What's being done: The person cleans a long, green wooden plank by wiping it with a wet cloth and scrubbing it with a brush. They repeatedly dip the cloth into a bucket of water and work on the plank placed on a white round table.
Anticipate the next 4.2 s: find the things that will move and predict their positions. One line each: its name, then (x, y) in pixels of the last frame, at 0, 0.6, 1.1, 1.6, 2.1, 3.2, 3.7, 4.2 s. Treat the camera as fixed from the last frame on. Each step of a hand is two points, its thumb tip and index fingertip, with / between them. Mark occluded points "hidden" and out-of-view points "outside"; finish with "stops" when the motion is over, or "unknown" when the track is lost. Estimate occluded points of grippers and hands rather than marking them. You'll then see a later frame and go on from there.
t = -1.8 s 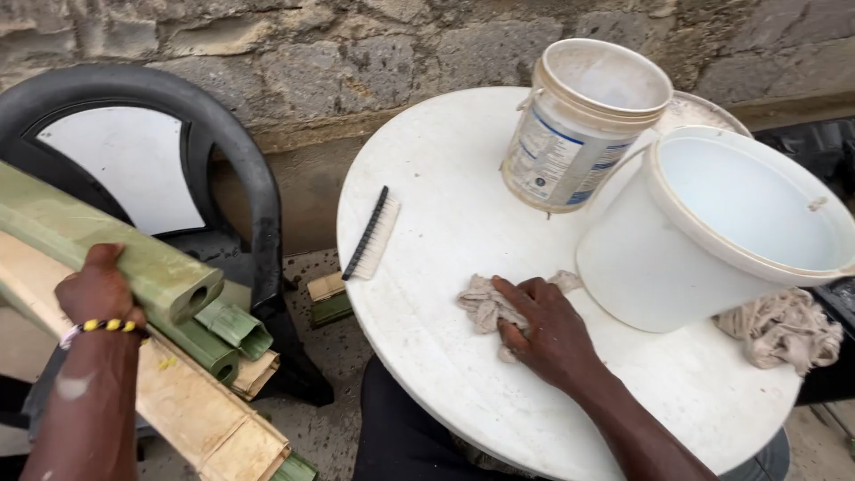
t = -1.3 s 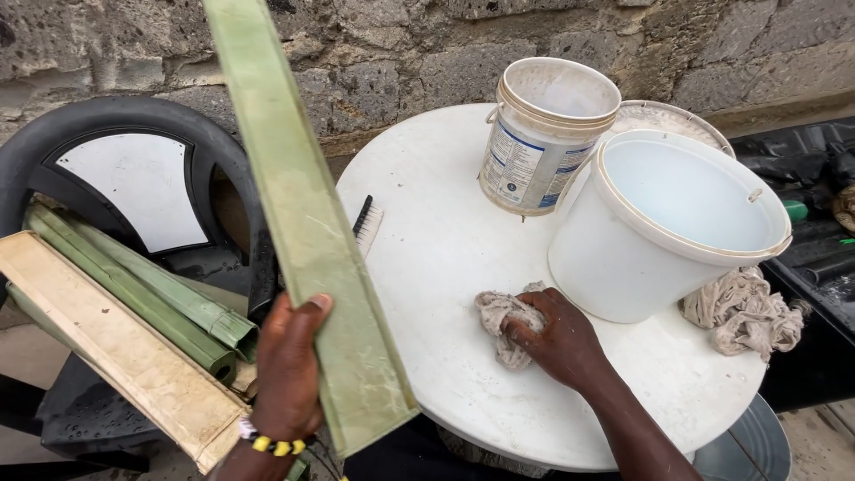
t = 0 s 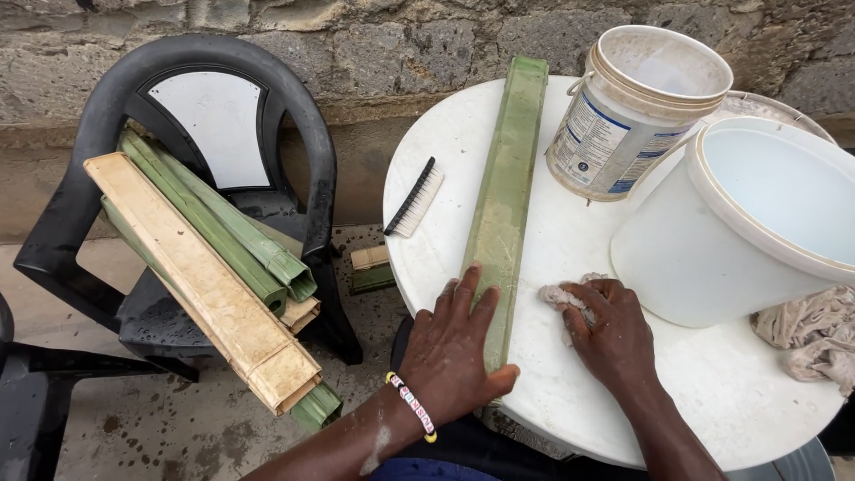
long green plank: (505, 214) (494, 224) (502, 214) (523, 259) stops
small wiping cloth: (572, 301) (593, 302) (762, 293) (527, 114) (491, 102) (473, 98) (477, 147) (505, 50)
large plain white bucket: (741, 224) (741, 224) (749, 225) (479, 71) (471, 80) (506, 82) (498, 85) (468, 88)
left hand: (512, 373)/(494, 290) (484, 418)/(486, 330) (520, 421)/(515, 326) (532, 416)/(546, 380) (408, 214)/(400, 185) (434, 104)/(412, 60) (423, 107)/(402, 66) (430, 40)/(423, 60)
right hand: (567, 311)/(566, 287) (594, 302)/(609, 294) (764, 288)/(798, 261) (516, 95)/(535, 59) (485, 88)/(500, 68) (471, 82)/(463, 66) (478, 137)/(465, 135) (528, 18)/(520, 11)

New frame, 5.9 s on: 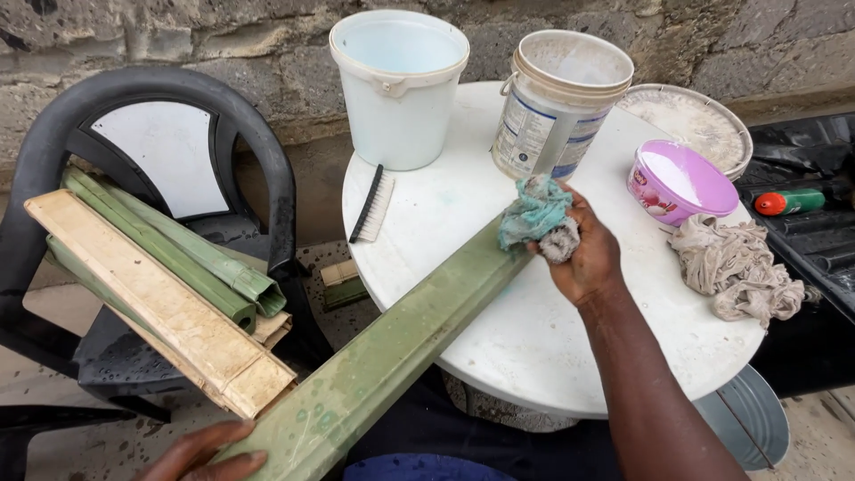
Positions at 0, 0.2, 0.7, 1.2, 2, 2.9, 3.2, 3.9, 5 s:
long green plank: (394, 350) (429, 351) (460, 296) (460, 296) (521, 295) (490, 293) (503, 293) (545, 286) (498, 296)
small wiping cloth: (538, 218) (583, 230) (589, 252) (612, 268) hidden (669, 267) (474, 287) (490, 283) (521, 282)
large crumpled beige rag: (732, 270) (732, 270) (732, 270) (719, 265) (489, 162) (261, 244) stops
right hand: (566, 210)/(557, 184) (616, 218)/(599, 191) (586, 248)/(598, 226) (723, 251)/(756, 248) (425, 118)/(431, 169) (670, 247)/(669, 231) (476, 273)/(477, 265) (474, 275)/(468, 271) (512, 273)/(512, 265)

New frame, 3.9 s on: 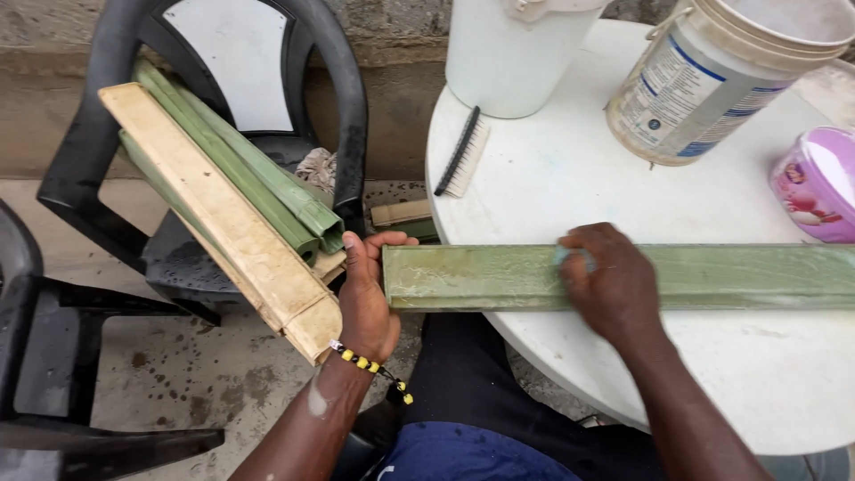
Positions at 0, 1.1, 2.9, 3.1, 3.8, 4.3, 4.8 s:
long green plank: (655, 278) (597, 275) (521, 270) (546, 279) (500, 269) (594, 279) (617, 298)
small wiping cloth: (574, 258) (610, 263) (844, 263) (517, 246) outside (561, 255) (826, 314)
left hand: (341, 235)/(398, 232) (393, 227)/(413, 241) (351, 291)/(341, 236) (361, 290)/(347, 239) (348, 284)/(353, 238) (391, 297)/(377, 253) (424, 315)/(417, 228)
right hand: (573, 251)/(565, 244) (617, 256)/(619, 247) (823, 238)/(827, 253) (542, 233)/(547, 241) outside (577, 239)/(578, 252) (823, 287)/(837, 300)

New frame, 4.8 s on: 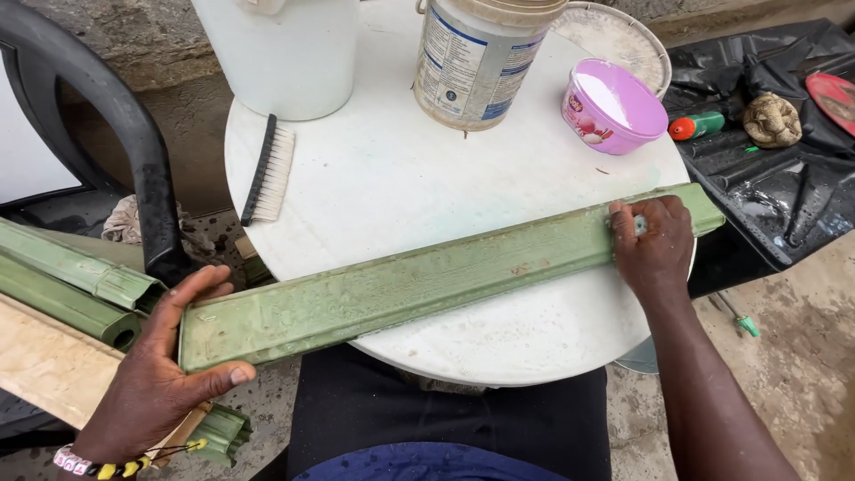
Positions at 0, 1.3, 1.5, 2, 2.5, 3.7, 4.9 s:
long green plank: (454, 274) (459, 262) (457, 263) (425, 274) (430, 258) (428, 264) (445, 250)
small wiping cloth: (636, 224) (585, 235) (577, 237) (198, 338) (250, 331) (245, 353) (289, 291)
left hand: (251, 366)/(221, 268) (262, 371)/(229, 286) (256, 372)/(205, 263) (266, 367)/(221, 267) (275, 357)/(240, 265) (276, 352)/(237, 257) (287, 354)/(245, 264)
right hand: (622, 205)/(634, 213) (298, 279)/(313, 274) (537, 197)/(550, 203) (197, 320)/(190, 312) (240, 340)/(240, 330) (251, 361)/(240, 358) (277, 273)/(282, 265)

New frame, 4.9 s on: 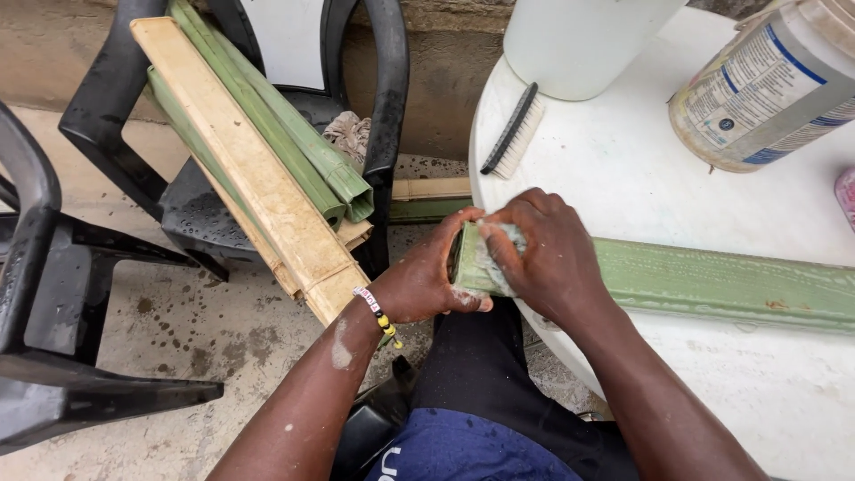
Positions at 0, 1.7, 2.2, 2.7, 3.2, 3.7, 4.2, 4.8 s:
long green plank: (708, 283) (589, 281) (579, 289) (569, 296) (724, 327) (690, 309) (682, 293) (698, 305)
small wiping cloth: (501, 251) (693, 262) (752, 296) outside (484, 238) (746, 304) (440, 250) (453, 262)
left hand: (494, 305)/(482, 212) (407, 258)/(401, 207) unknown
right hand: (500, 232)/(505, 227) (690, 246)/(685, 259) (764, 268)/(762, 263) outside (486, 217)/(501, 227) (766, 270)/(766, 286) (436, 245)/(440, 222) (446, 271)/(445, 246)

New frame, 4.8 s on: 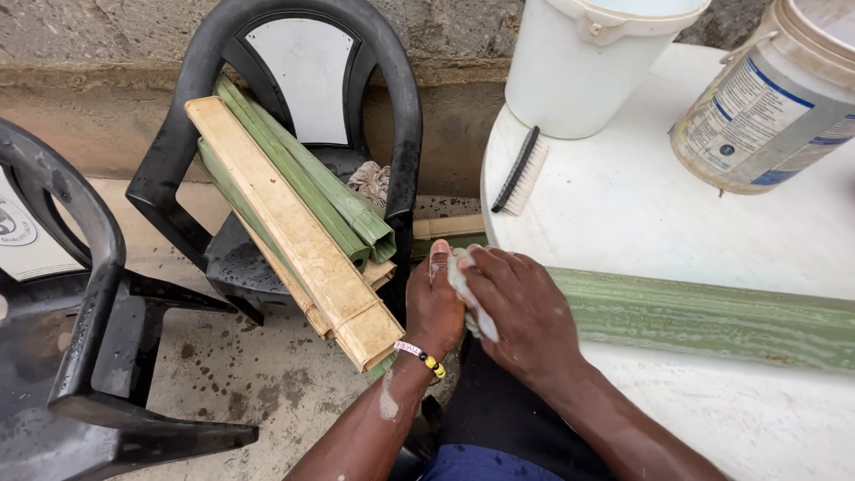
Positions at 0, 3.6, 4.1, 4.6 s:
long green plank: (715, 318) hidden hidden (619, 304)
small wiping cloth: (468, 287) outside outside (600, 275)
right hand: (461, 296)/(459, 272) outside outside (601, 268)/(610, 258)

